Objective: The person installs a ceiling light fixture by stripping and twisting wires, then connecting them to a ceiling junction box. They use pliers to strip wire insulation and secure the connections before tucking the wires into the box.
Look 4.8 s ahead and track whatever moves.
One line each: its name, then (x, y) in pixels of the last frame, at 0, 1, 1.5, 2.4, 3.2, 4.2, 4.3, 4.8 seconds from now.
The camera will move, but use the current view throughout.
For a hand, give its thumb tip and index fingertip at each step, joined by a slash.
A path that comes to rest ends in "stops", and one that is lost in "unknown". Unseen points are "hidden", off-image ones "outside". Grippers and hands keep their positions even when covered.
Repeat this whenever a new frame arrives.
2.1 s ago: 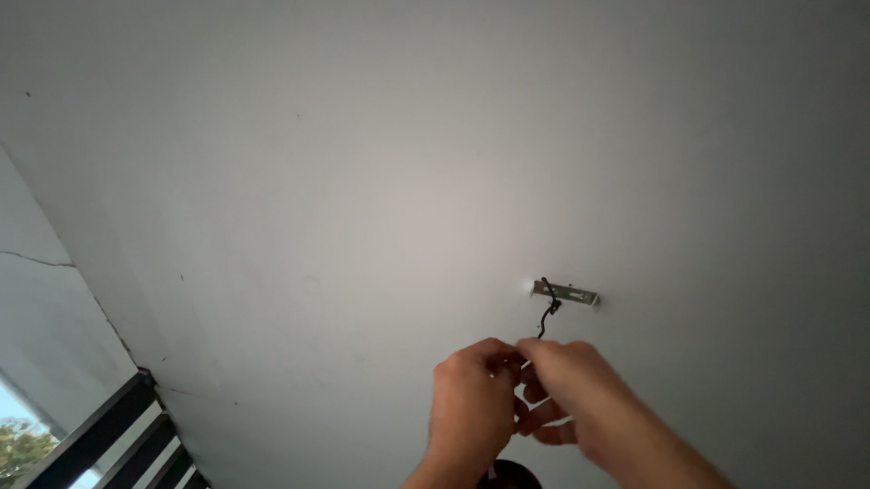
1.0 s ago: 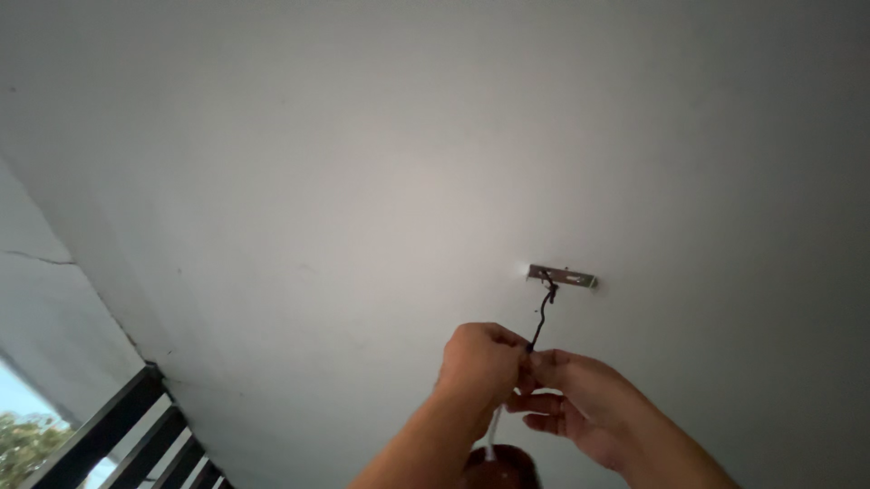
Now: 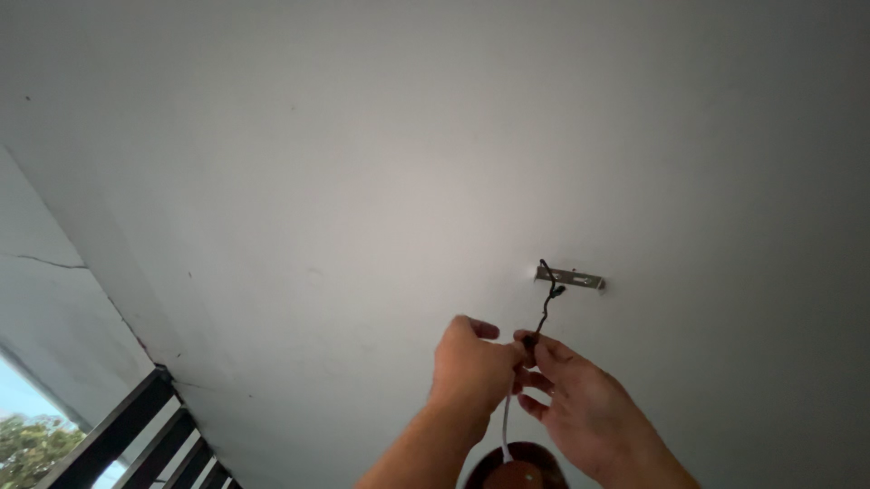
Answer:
brown round light fixture with white cord: (517, 474) (542, 473) (522, 473) outside hidden hidden hidden hidden
left hand: (516, 347)/(492, 335) (514, 353)/(496, 339) (526, 350)/(526, 359) (401, 297)/(424, 333) unknown
right hand: (544, 341)/(518, 347) (560, 317)/(527, 355) (539, 332)/(529, 343) (646, 396)/(636, 422) unknown

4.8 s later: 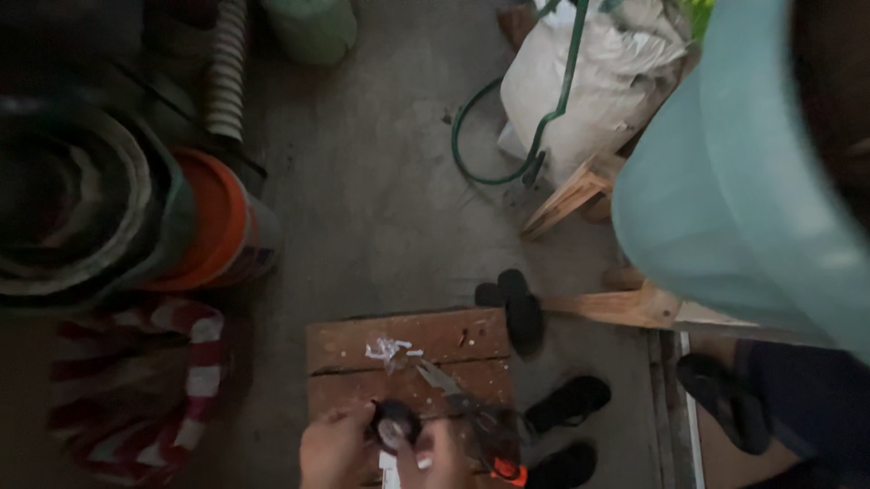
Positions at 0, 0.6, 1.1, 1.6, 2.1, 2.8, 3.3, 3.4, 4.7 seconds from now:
roll of black electrical tape: (394, 428) (397, 454) (398, 441) (370, 458) outside (353, 479) stops
scissors with black and orange handles: (465, 406) (465, 406) (465, 406) (465, 406) (465, 406) (451, 417) (455, 425) (452, 426) (417, 457)
left hand: (369, 401)/(368, 411) (382, 427)/(388, 421) (378, 427)/(384, 405) (360, 390)/(369, 400) (365, 451)/(358, 452) (366, 401)/(355, 408) (371, 404)/(363, 406) (368, 407)/(359, 407) (363, 405)/(358, 402)
right hand: (401, 437)/(426, 428) (402, 467)/(424, 429) (405, 444)/(434, 413) (385, 486)/(410, 405) (370, 478)/(372, 423) (479, 457)/(492, 434) (498, 475)/(480, 420) (490, 472)/(483, 424) (466, 474)/(441, 428)

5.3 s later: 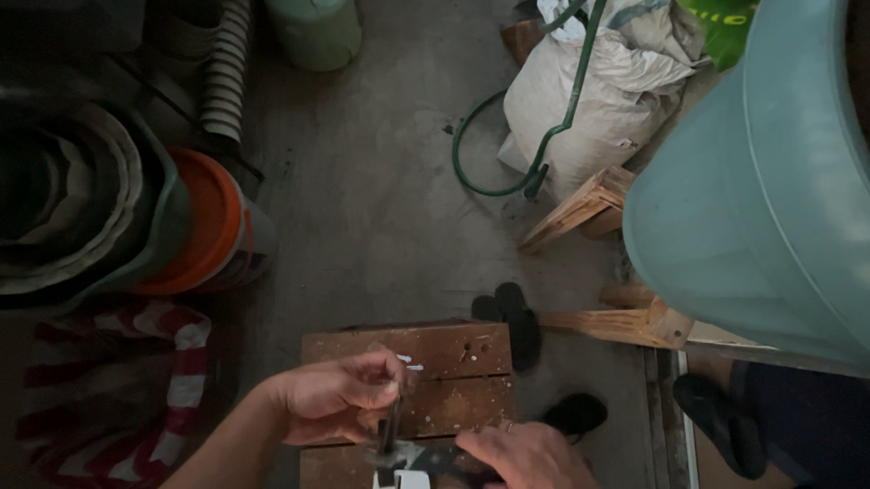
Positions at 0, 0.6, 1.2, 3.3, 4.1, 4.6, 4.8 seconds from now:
roll of black electrical tape: (385, 474) (371, 457) (299, 476) hidden hidden hidden hidden
scissors with black and orange handles: (438, 459) (438, 463) (421, 447) hidden hidden hidden hidden
left hand: (400, 384)/(397, 386) (410, 367)/(403, 370) (302, 335)/(301, 335) unknown
right hand: (486, 478)/(471, 441) (461, 477)/(468, 443) (462, 467)/(458, 450) unknown

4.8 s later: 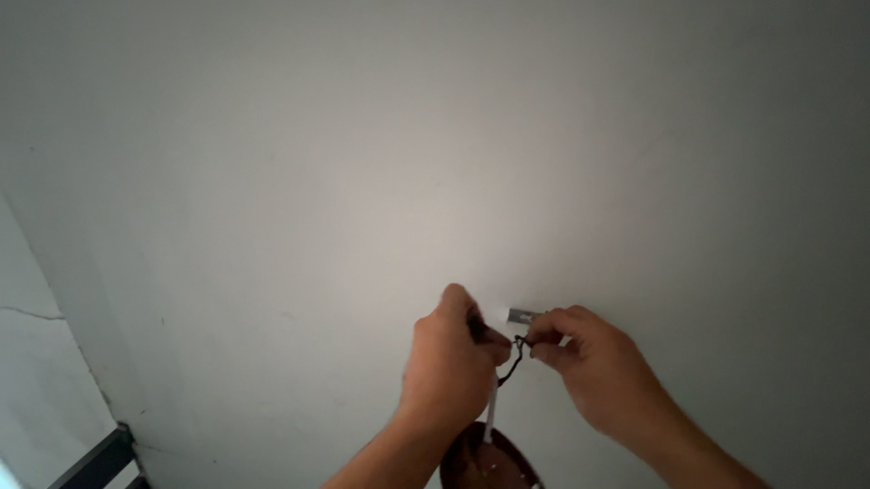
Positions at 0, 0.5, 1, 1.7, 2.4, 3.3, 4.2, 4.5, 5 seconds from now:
left hand: (491, 343)/(478, 330) (477, 332)/(480, 324) (489, 332)/(486, 321) (497, 338)/(485, 330) (493, 342)/(482, 333) (497, 357)/(478, 346) (492, 348)/(477, 333) (487, 350)/(477, 332) (495, 352)/(483, 338)
right hand: (527, 345)/(528, 347) (529, 337)/(529, 344) (531, 340)/(534, 348) (513, 361)/(522, 331) (516, 352)/(521, 331) (515, 359)/(526, 353) (509, 360)/(512, 346) (507, 351)/(515, 330) (520, 369)/(521, 360)

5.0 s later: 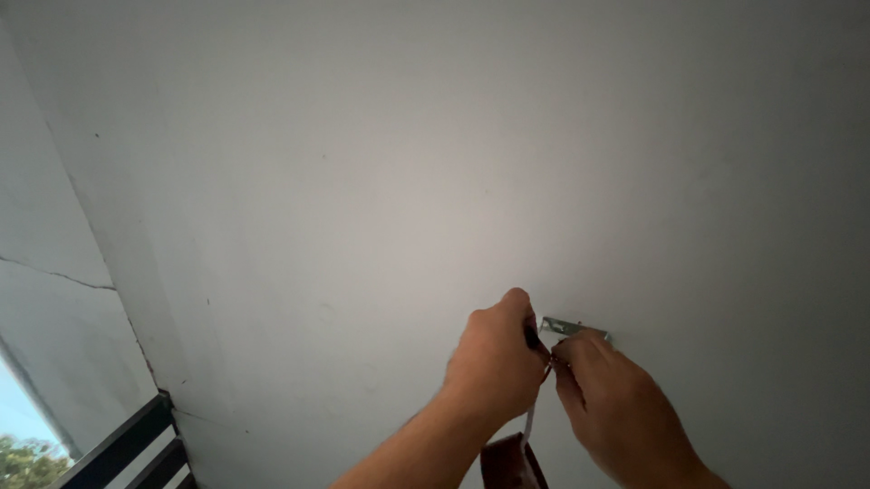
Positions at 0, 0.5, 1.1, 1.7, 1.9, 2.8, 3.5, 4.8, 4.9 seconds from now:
brown round light fixture with white cord: (513, 466) (515, 465) (512, 464) (509, 470) (519, 466) (521, 479) outside outside outside
strip of black tape: (531, 338) (533, 339) (537, 335) (532, 329) (538, 332) (509, 378) (563, 408) (619, 378) (625, 404)
left hand: (537, 354)/(525, 339) (536, 354)/(525, 339) (541, 353)/(529, 336) (541, 355)/(523, 335) (543, 353)/(527, 334) (541, 362)/(532, 374) (564, 357)/(526, 333) (590, 280)/(600, 340) (596, 290)/(599, 346)
right hand: (559, 375)/(561, 365) (560, 372)/(558, 354) (555, 353)/(558, 355) (553, 364)/(559, 351) (562, 364)/(564, 356) (563, 360)/(548, 340) (571, 365)/(556, 359) (641, 314)/(591, 338) (623, 332)/(592, 365)

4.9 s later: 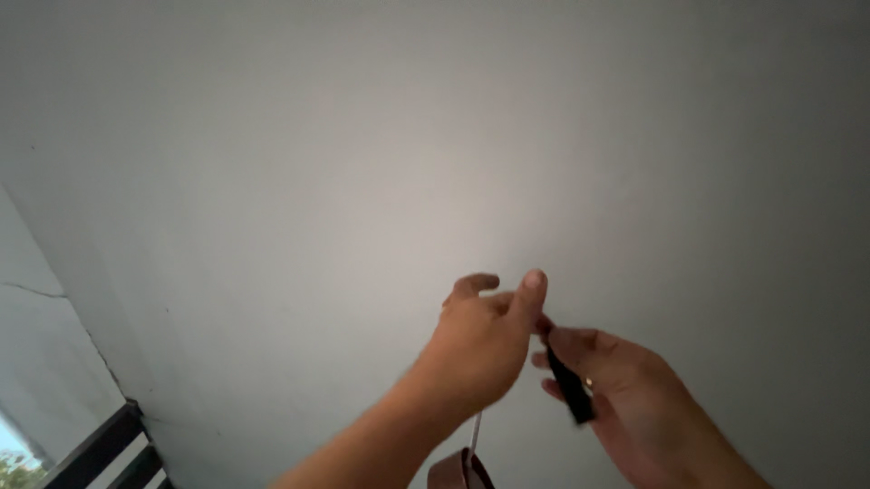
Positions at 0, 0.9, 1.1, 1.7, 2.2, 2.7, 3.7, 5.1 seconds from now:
brown round light fixture with white cord: (459, 473) (479, 474) (482, 482) outside (478, 483) outside (485, 485) outside
black electrical wires: hidden (516, 367) (517, 373) (528, 346) (519, 345) (521, 344) (529, 345) (505, 371)
strip of black tape: (571, 386) (552, 378) (553, 380) (548, 383) (556, 392) (551, 398) (519, 394) (489, 327)
left hand: (535, 279)/(545, 333) (516, 347)/(509, 352) (508, 352)/(504, 354) (515, 386)/(503, 385) (508, 366)/(499, 380) (522, 375)/(509, 396) (508, 365)/(491, 374) (489, 358)/(479, 363)
right hand: (567, 319)/(542, 351) (528, 349)/(528, 371) (523, 353)/(528, 377) (520, 371)/(533, 372) (526, 367)/(522, 374) (532, 376)/(525, 379) (506, 364)/(516, 381) (491, 350)/(493, 364)

